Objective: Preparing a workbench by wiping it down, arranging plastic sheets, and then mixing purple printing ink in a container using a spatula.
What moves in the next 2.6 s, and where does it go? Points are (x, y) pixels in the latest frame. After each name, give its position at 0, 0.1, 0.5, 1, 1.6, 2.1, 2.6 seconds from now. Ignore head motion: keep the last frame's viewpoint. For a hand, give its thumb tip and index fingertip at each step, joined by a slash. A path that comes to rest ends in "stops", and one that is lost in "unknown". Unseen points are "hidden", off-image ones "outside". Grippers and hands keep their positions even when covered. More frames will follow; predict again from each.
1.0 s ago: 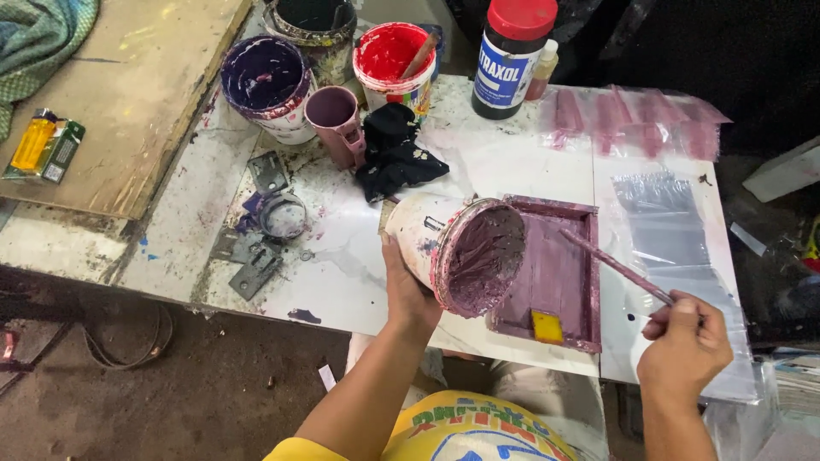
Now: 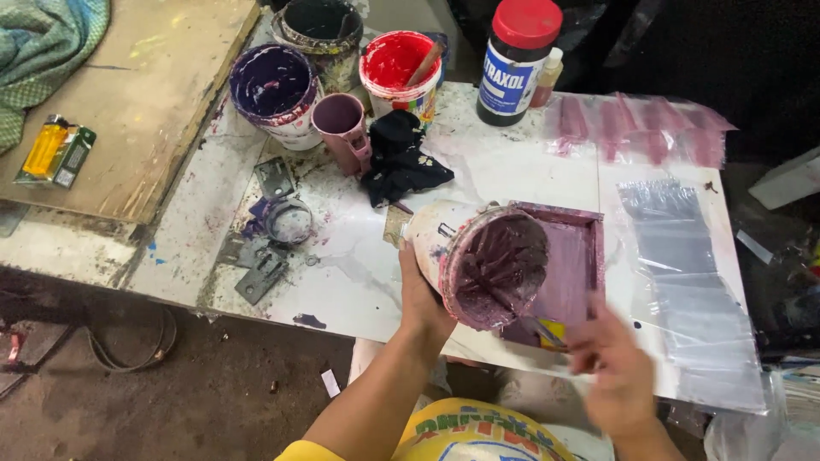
white tub of mauve ink: (477, 262) (473, 257) (510, 262) (530, 180) (502, 126) (490, 120) (490, 120)
ink-stained metal spatula: (519, 314) (512, 310) (547, 325) (567, 235) (535, 153) hidden hidden
left hand: (402, 238)/(450, 223) (398, 237)/(445, 220) (427, 223)/(473, 230) (444, 172)/(452, 179) (449, 137)/(454, 144) (448, 151)/(439, 146) (480, 286)/(480, 267)
right hand: (587, 351)/(590, 299) (623, 314)/(618, 278) (550, 289)/(542, 278) (557, 244)/(555, 253) (521, 164)/(524, 168) (523, 164)/(523, 155) (585, 324)/(580, 306)

